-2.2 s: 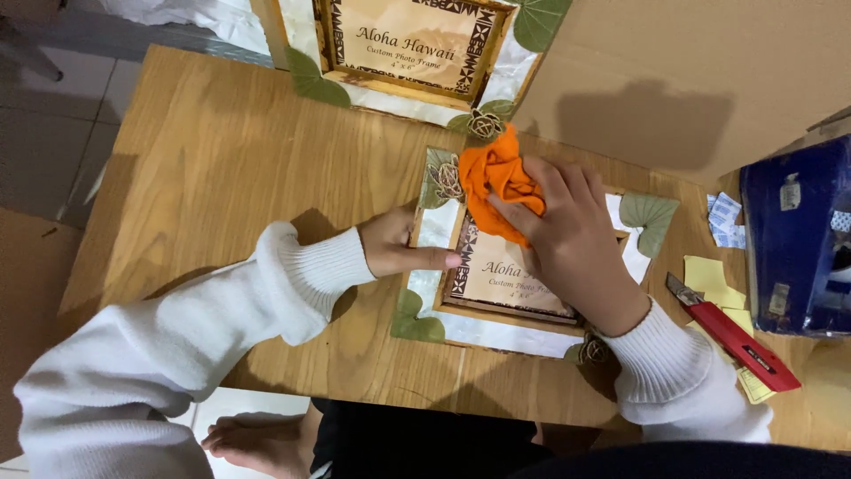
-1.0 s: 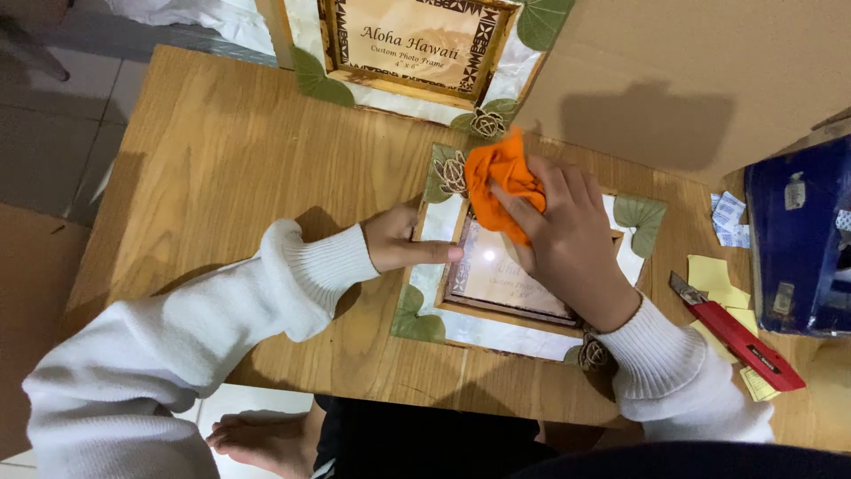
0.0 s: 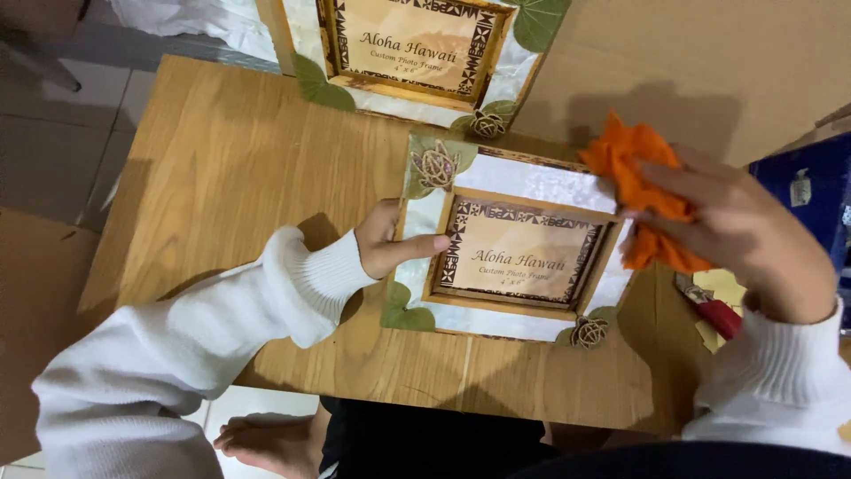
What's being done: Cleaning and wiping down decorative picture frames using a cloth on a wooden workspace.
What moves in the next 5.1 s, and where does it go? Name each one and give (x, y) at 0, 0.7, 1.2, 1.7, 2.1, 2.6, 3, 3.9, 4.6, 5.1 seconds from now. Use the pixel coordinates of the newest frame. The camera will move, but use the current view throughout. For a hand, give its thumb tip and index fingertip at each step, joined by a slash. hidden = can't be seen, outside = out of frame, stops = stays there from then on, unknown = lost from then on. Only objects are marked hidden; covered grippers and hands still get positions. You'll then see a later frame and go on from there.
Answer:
orange cloth: (641, 186) (608, 203) (495, 279) (522, 297) (498, 239) (442, 285) (458, 326) (646, 268) (644, 309) (513, 335)
leaf-decorated photo frame with tan backing: (516, 250) (496, 209) (498, 206) (507, 203) (522, 225) (532, 227) (538, 230) (524, 214) stops
left hand: (445, 242)/(435, 246) (430, 206)/(414, 211) (431, 201)/(415, 210) (436, 203)/(419, 207) (442, 248)/(455, 232) (422, 222)/(466, 233) (455, 243)/(470, 213) (448, 229)/(456, 201) (449, 227)/(457, 198) (453, 221)/(459, 199)
right hand: (639, 225)/(620, 182) (636, 248)/(614, 217) (527, 314)/(489, 288) (549, 313)/(531, 303) (512, 260)/(504, 215) (457, 309)/(460, 296) (458, 344)/(476, 342) (631, 252)/(630, 254) (614, 291)/(626, 294) (512, 359)/(515, 345)

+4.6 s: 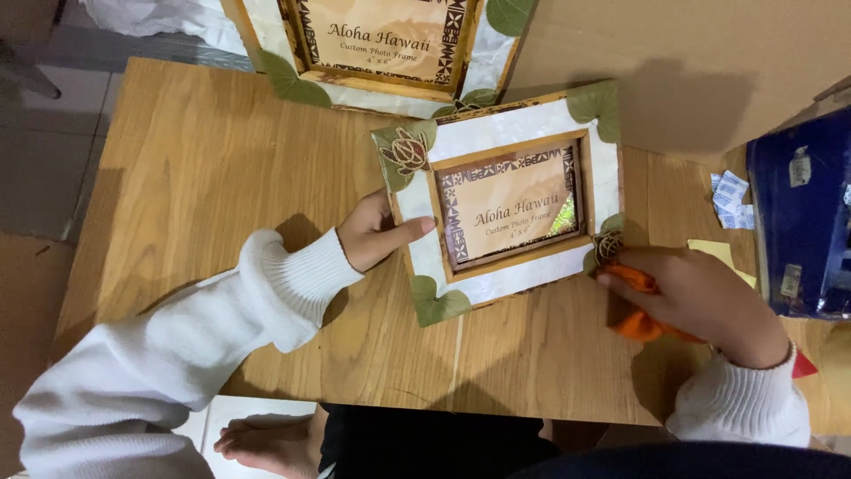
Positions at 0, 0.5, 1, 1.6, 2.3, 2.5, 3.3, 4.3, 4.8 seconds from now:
orange cloth: (636, 301) (498, 334) (579, 234) (476, 286) (479, 255) (516, 224) (614, 192) (496, 219) (466, 220)
leaf-decorated photo frame with tan backing: (507, 206) (509, 203) (507, 205) (515, 205) (519, 219) (520, 217) (551, 249) (487, 287) (486, 286)
left hand: (429, 225)/(438, 193) (433, 218)/(439, 195) (431, 218)/(439, 194) (436, 231)/(446, 200) (444, 279)/(459, 226) (441, 273)/(456, 229) (413, 312)/(435, 280) (455, 372)/(467, 387) (438, 363)/(471, 388)
right hand: (604, 283)/(617, 286) (498, 359)/(501, 344) (571, 250)/(587, 243) (482, 312)/(485, 289) (466, 325)/(476, 244) (492, 277)/(498, 206) (656, 182)/(624, 189) (525, 241)/(522, 214) (458, 276)/(454, 249)

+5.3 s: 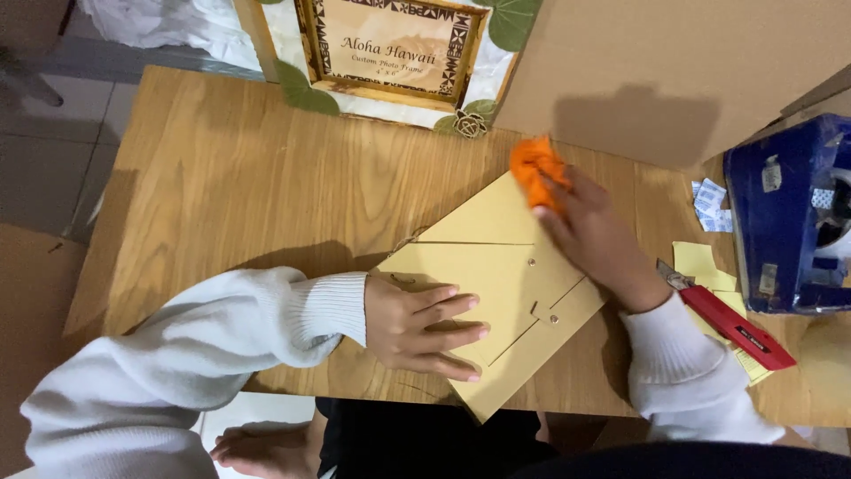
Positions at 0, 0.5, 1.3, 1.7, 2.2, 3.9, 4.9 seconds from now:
orange cloth: (537, 173) (558, 220) (601, 210) (563, 220) (581, 249) (508, 233) (512, 379)
leaf-decorated photo frame with tan backing: (495, 287) (494, 284) (492, 283) (492, 284) (494, 282) (508, 279) (513, 277)
left hand: (446, 359)/(483, 380) (447, 358)/(484, 376) (475, 355)/(478, 356) (472, 351)/(477, 357) (472, 355)/(479, 357) (460, 372)/(480, 369) (465, 352)/(479, 349)
right hand: (529, 215)/(538, 183) (578, 225)/(578, 204) (615, 211)/(628, 188) (583, 267)/(573, 235) (582, 285)/(561, 266) (507, 275)/(497, 234) (531, 392)/(526, 398)

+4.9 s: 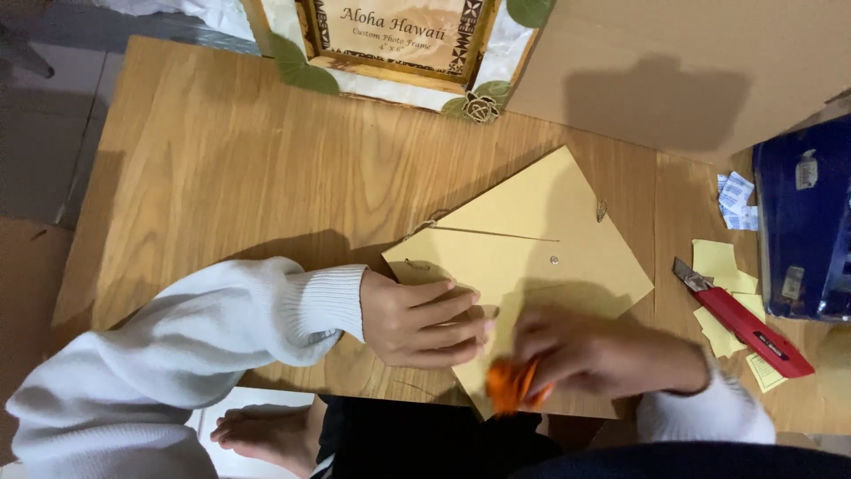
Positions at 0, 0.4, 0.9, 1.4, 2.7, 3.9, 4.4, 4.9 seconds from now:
orange cloth: (515, 386) (643, 270) (662, 239) (595, 190) (602, 178) (576, 214) (572, 216) (570, 218)
leaf-decorated photo frame with tan backing: (519, 277) (517, 273) (522, 276) (520, 277) (501, 242) (397, 59) (395, 55) (386, 43)
left hand: (465, 354)/(480, 353) (471, 339)/(474, 335) (474, 337)/(478, 336) (467, 343)/(472, 336) (430, 248)/(442, 245) (263, 57)/(246, 11) (296, 59)/(248, 2) (294, 55)/(244, 0)
right hand: (535, 401)/(529, 406) (635, 288)/(612, 277) (633, 261)/(624, 231) (577, 211)/(579, 168) (607, 191)/(599, 165) (581, 210)/(573, 188) (573, 219)/(569, 187) (566, 229)/(562, 193)

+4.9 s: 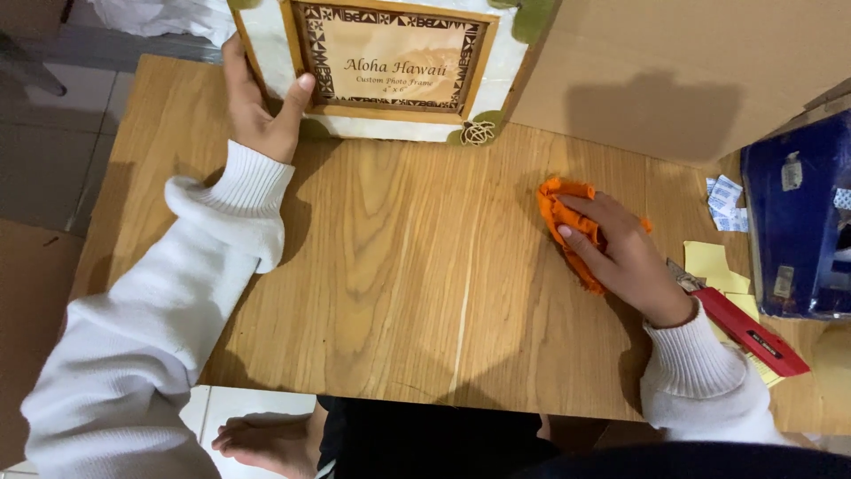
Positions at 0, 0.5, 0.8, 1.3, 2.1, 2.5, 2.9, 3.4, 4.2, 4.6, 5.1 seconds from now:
orange cloth: (569, 224) (567, 227) (567, 224) (603, 320) (598, 338) (619, 290) (602, 291) (674, 59) (572, 11) stops
leaf-decorated photo frame with tan backing: (390, 60) (388, 61) (428, 88) (523, 263) (486, 299) (466, 180) (476, 159) (440, 51) (407, 37) stops
left hand: (304, 72)/(257, 23) (307, 70)/(247, 23) (344, 141)/(277, 84) (488, 354)/(507, 366) (411, 192)/(417, 149) (358, 126)/(357, 104) (354, 125)/(345, 92) (312, 81)/(286, 57) (315, 92)/(270, 64) (309, 89)/(270, 45) (309, 89)/(280, 62)
right hand: (565, 234)/(561, 199) (564, 239)/(559, 204) (563, 235)/(556, 200) (575, 273)/(574, 236) (579, 293)/(547, 255) (700, 240)/(569, 213) (606, 245)/(591, 207) (582, 66)/(624, 24) outside outside outside

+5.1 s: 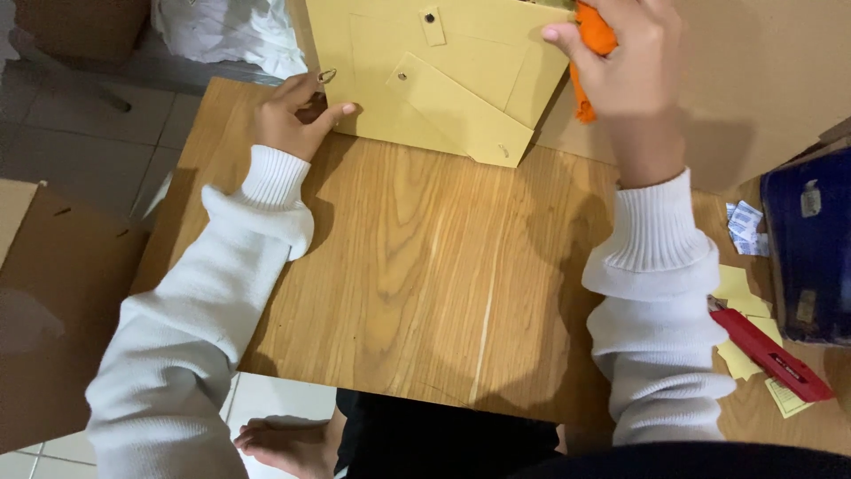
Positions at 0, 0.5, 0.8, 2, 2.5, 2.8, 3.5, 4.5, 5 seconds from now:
orange cloth: (593, 45) (601, 50) (606, 49) (744, 414) (610, 341) (628, 364) stops
left hand: (351, 107)/(327, 84) (353, 108)/(318, 68) (345, 100)/(304, 43) (366, 112)/(315, 50) (363, 111)/(313, 52) (372, 115)/(332, 60) (373, 117)/(351, 86) (370, 122)/(342, 68) (366, 120)/(330, 63)
right hand: (543, 21)/(582, 13) (567, 22)/outside (572, 18)/outside (771, 435)/(803, 397) (603, 381)/(634, 335) outside outside unknown

